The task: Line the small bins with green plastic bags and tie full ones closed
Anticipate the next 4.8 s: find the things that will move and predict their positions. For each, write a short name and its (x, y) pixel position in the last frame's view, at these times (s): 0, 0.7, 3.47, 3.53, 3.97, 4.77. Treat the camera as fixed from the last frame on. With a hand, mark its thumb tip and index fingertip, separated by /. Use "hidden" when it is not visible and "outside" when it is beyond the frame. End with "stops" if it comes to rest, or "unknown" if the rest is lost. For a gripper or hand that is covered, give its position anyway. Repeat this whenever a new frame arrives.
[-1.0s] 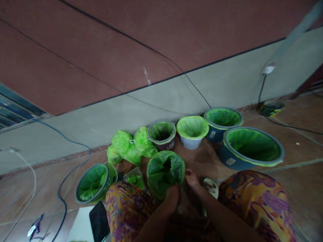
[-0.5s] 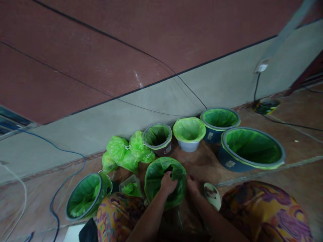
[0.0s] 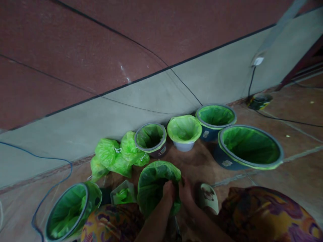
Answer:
small blue bin: (159, 189) (160, 193) (155, 184) stops
left hand: (173, 186)/(175, 187) (161, 174)/(161, 172) (166, 172)/(167, 173) (164, 170)/(166, 172) (142, 168)/(143, 166) (142, 166)/(143, 167)
right hand: (181, 181)/(179, 177) (177, 176)/(175, 171) (167, 163)/(167, 160) (167, 162)/(167, 159) (156, 160)/(155, 159) (156, 158)/(154, 160)

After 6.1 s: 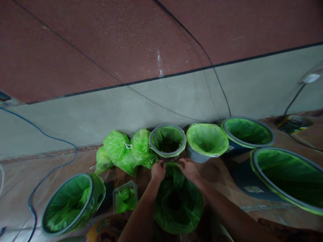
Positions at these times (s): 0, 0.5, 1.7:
left hand: (164, 165)/(164, 163) (161, 178)/(164, 179) (155, 168)/(155, 165)
right hand: (180, 164)/(179, 162) (182, 172)/(179, 172) (180, 161)/(178, 162)

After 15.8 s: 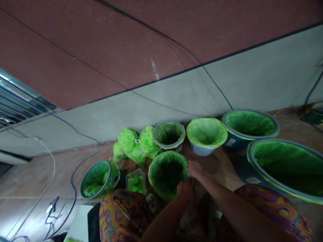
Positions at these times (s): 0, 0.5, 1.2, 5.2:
gray bin rim ring: (169, 134) (169, 134) (169, 134) (176, 174)

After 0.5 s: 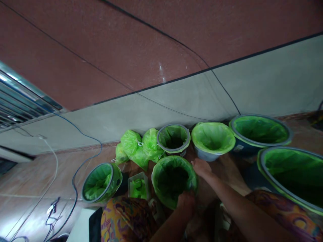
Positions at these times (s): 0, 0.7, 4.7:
gray bin rim ring: (174, 137) (174, 137) (180, 181)
left hand: (192, 206)/(193, 198) (187, 179)/(184, 178) (158, 177)/(159, 175)

